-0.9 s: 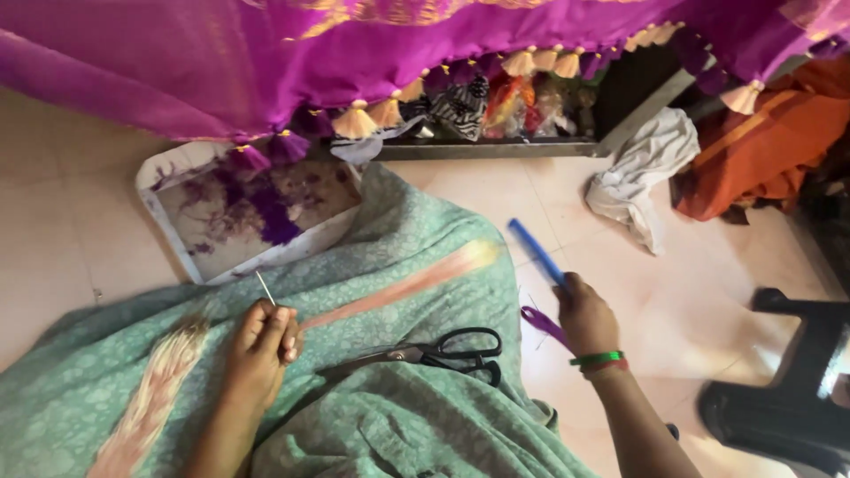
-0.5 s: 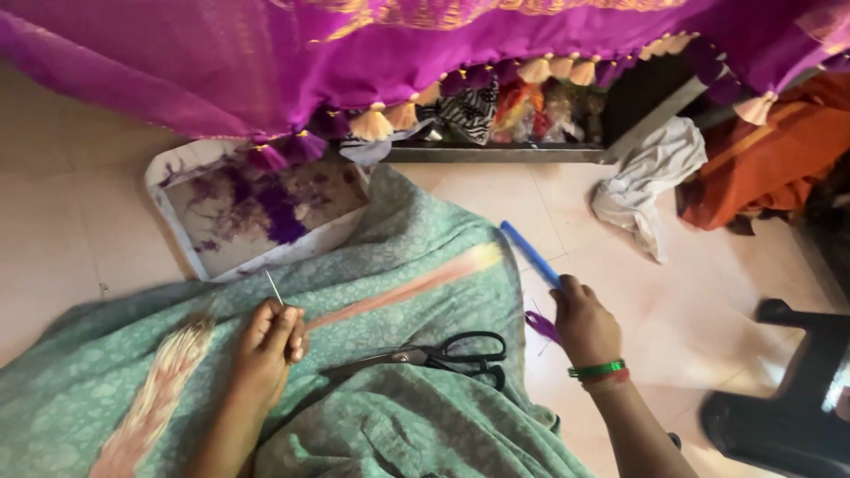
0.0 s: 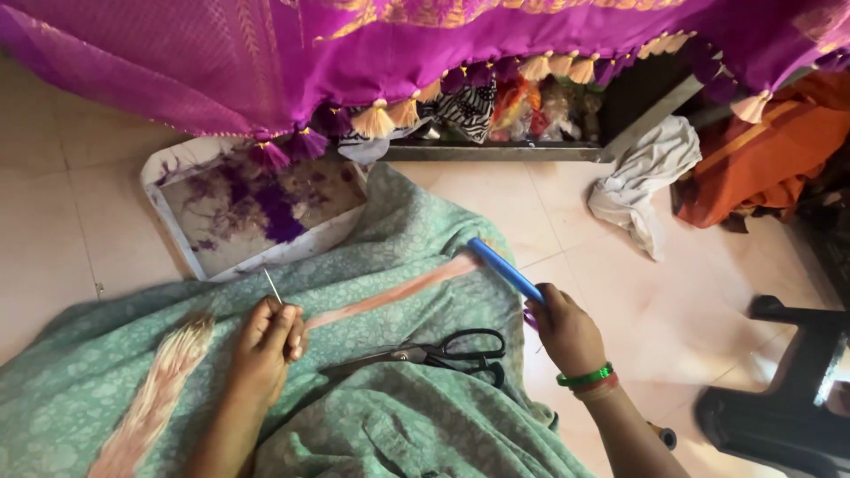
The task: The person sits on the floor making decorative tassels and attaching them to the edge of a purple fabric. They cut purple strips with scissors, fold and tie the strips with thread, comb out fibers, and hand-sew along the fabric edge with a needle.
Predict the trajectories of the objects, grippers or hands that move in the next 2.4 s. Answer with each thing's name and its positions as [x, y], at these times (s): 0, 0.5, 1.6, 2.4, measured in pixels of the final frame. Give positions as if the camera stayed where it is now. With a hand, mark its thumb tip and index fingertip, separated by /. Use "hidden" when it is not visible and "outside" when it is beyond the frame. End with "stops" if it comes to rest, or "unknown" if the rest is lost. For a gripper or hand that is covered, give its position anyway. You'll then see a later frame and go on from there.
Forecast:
blue comb: [510, 274] [542, 272] [576, 244] [543, 264]
long thin peach thread bundle: [398, 292] [407, 290] [464, 267] [444, 279]
metal needle: [274, 287] [272, 288] [382, 237] [337, 263]
left hand: [291, 311]/[296, 320] [290, 310]/[293, 318] [392, 268]/[393, 278] [355, 296]/[355, 307]
right hand: [534, 305]/[540, 295] [553, 304]/[562, 300] [579, 244]/[559, 244] [541, 275]/[538, 279]

